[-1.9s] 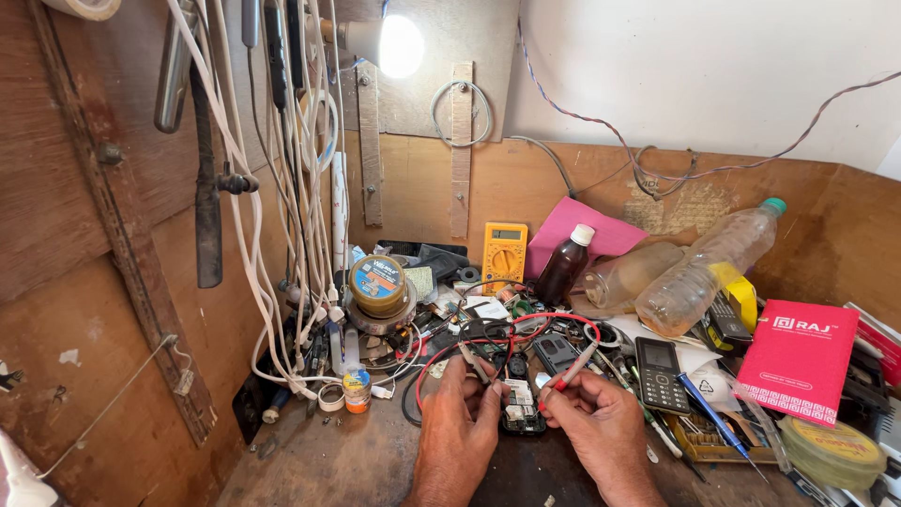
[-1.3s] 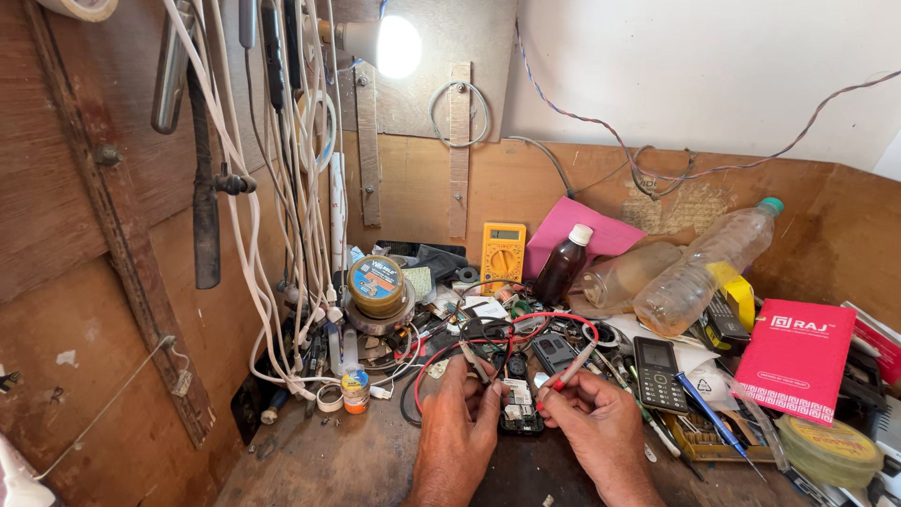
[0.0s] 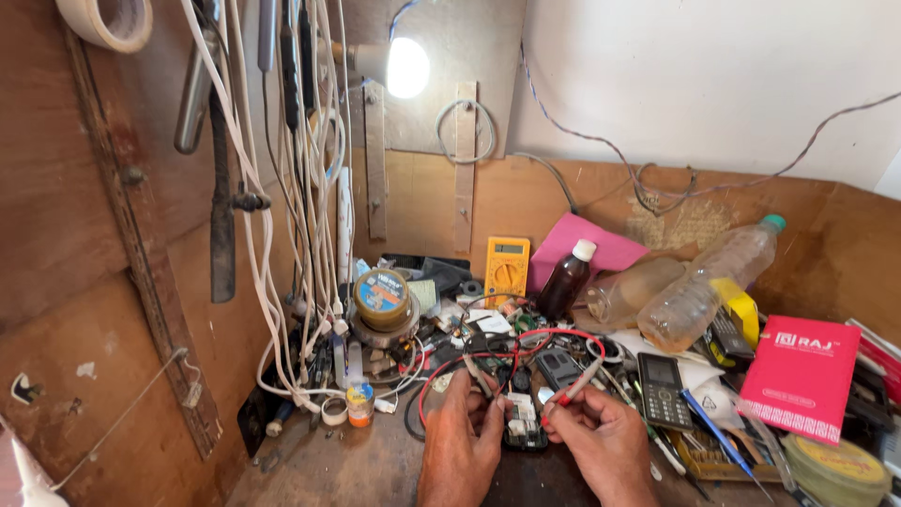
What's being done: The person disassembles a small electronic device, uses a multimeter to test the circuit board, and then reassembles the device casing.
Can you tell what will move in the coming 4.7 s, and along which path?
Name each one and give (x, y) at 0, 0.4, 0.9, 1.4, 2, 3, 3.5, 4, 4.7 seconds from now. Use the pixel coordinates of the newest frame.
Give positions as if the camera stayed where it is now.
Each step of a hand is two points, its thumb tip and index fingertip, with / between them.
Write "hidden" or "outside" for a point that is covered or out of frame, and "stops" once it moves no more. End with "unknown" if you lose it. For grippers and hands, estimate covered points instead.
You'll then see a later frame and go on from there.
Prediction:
red multimeter probe: (579, 383) (560, 375) (486, 410) (482, 419) (482, 418) (486, 410) stops
black multimeter probe: (479, 379) (488, 373) (465, 384) (446, 410) (446, 417) (443, 404) stops
left hand: (499, 399)/(493, 385) (513, 401)/(504, 387) (488, 391)/(480, 388) (458, 404)/(446, 385) (461, 414)/(457, 400) (434, 459)/(445, 459) unknown
right hand: (552, 405)/(551, 399) (547, 407)/(544, 389) (552, 402)/(548, 391) (562, 393)/(559, 391) (544, 404)/(547, 394) (494, 420)/(532, 356) (498, 417)/(533, 362) (504, 412)/(532, 365) (582, 396)/(566, 369)

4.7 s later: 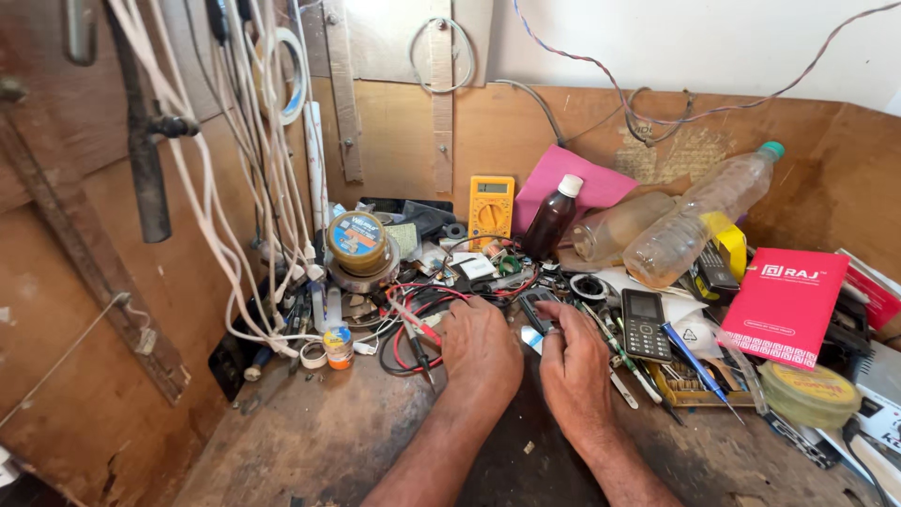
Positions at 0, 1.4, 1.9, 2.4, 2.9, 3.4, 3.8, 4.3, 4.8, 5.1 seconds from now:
opened phone with exposed circuit board: hidden (497, 357) (492, 328) (491, 330) stops
left hand: (510, 335)/(475, 316) (507, 368)/(480, 342) (499, 329)/(498, 314) (493, 345)/(490, 309) (491, 347)/(486, 310) (490, 352)/(479, 309) (488, 348)/(481, 308) (489, 335)/(487, 309) (494, 326)/(489, 317) (494, 327)/(489, 320)
right hand: (560, 332)/(545, 306) (556, 321)/(553, 308) (547, 322)/(546, 312) (529, 327)/(527, 307) (498, 329)/(499, 314) (498, 334)/(503, 321) (500, 332)/(505, 322) (500, 343)/(504, 337) stops

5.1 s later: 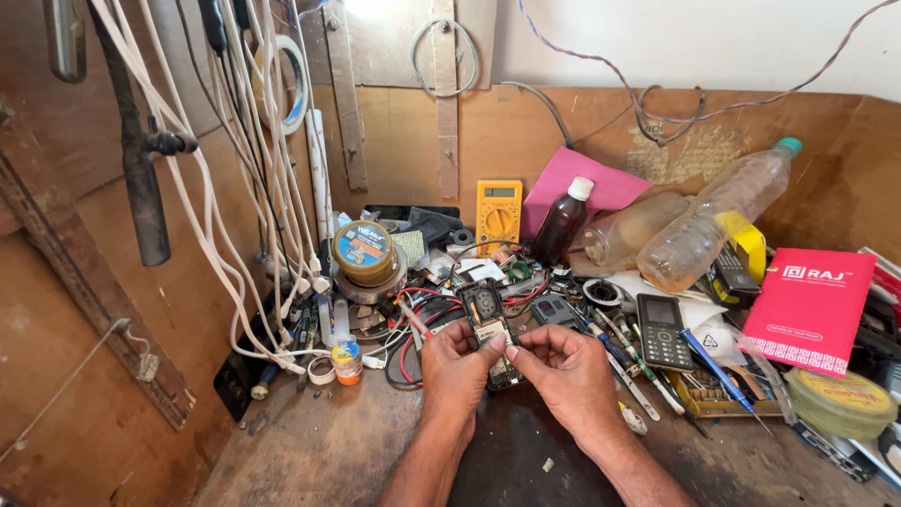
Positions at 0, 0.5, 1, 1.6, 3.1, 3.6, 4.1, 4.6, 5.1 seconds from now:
left hand: (502, 336)/(497, 328) (502, 337)/(490, 324) (502, 341)/(481, 312) (496, 338)/(489, 321) (504, 343)/(497, 316) (507, 346)/(499, 316) (507, 347)/(497, 323) (509, 357)/(501, 323) (511, 348)/(505, 320)
right hand: (511, 350)/(515, 349) (515, 350)/(516, 343) (515, 354)/(517, 346) (513, 366)/(521, 345) (528, 340)/(523, 339) (522, 359)/(526, 348) (526, 349)/(526, 338) stops

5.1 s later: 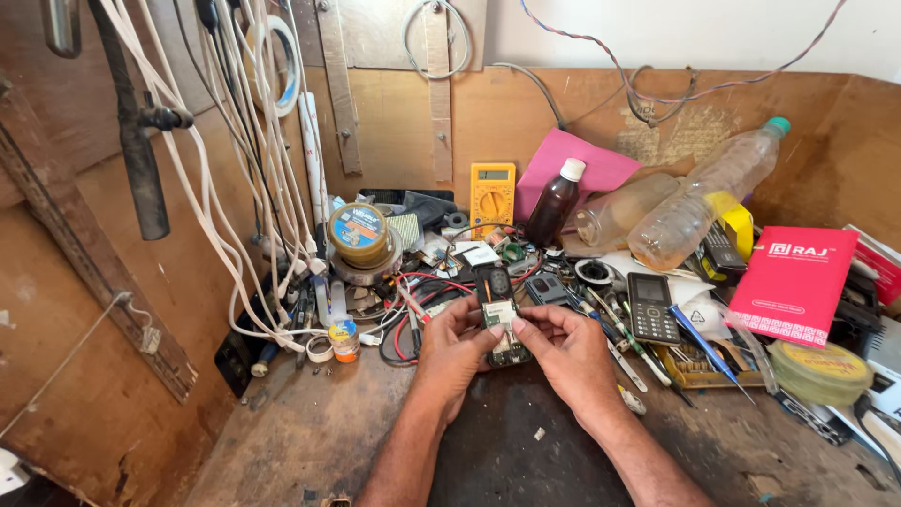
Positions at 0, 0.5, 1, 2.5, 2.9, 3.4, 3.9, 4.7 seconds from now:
left hand: (502, 328)/(496, 301) (499, 329)/(497, 301) (503, 340)/(497, 300) (507, 344)/(493, 299) (503, 350)/(499, 300) (503, 350)/(497, 300) (503, 349)/(497, 299) (485, 324)/(494, 300)

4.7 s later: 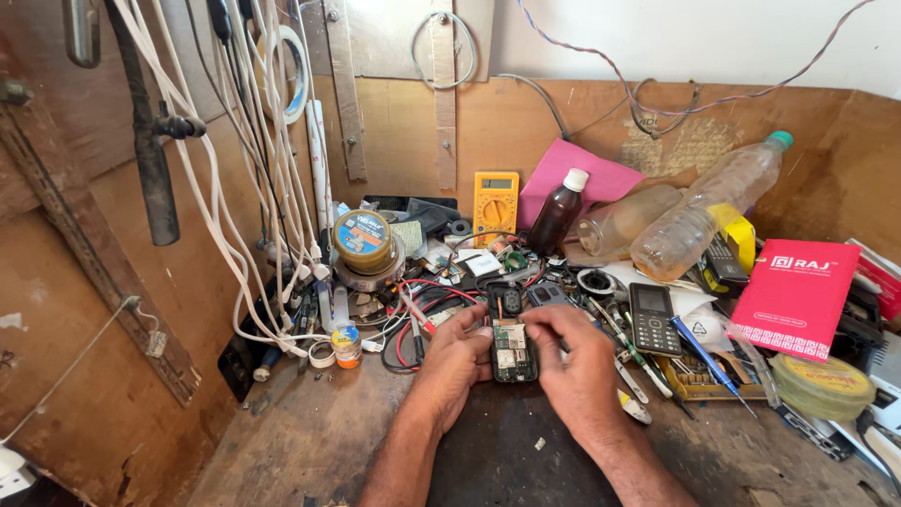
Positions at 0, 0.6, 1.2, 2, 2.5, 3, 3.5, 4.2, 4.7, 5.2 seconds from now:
opened phone with exposed circuit board: (510, 337) (504, 328) (496, 323) (497, 326) (495, 327) (487, 324) (448, 307) (483, 332) (500, 353) (504, 327)
left hand: (490, 331)/(499, 307) (499, 338)/(492, 301) (496, 344)/(490, 297) (495, 343)/(491, 300) (493, 343)/(489, 301) (488, 337)/(481, 293) (448, 308)/(437, 281) (502, 357)/(477, 314) (511, 381)/(482, 328) (529, 355)/(497, 314)
right hand: (536, 327)/(534, 319) (587, 304)/(586, 296) (579, 308)/(576, 302) (568, 315)/(567, 307) (566, 315)/(565, 309) (576, 309)/(575, 303) (591, 307)/(591, 303) (655, 298)/(651, 291) (645, 298)/(645, 294) (612, 302)/(614, 299)

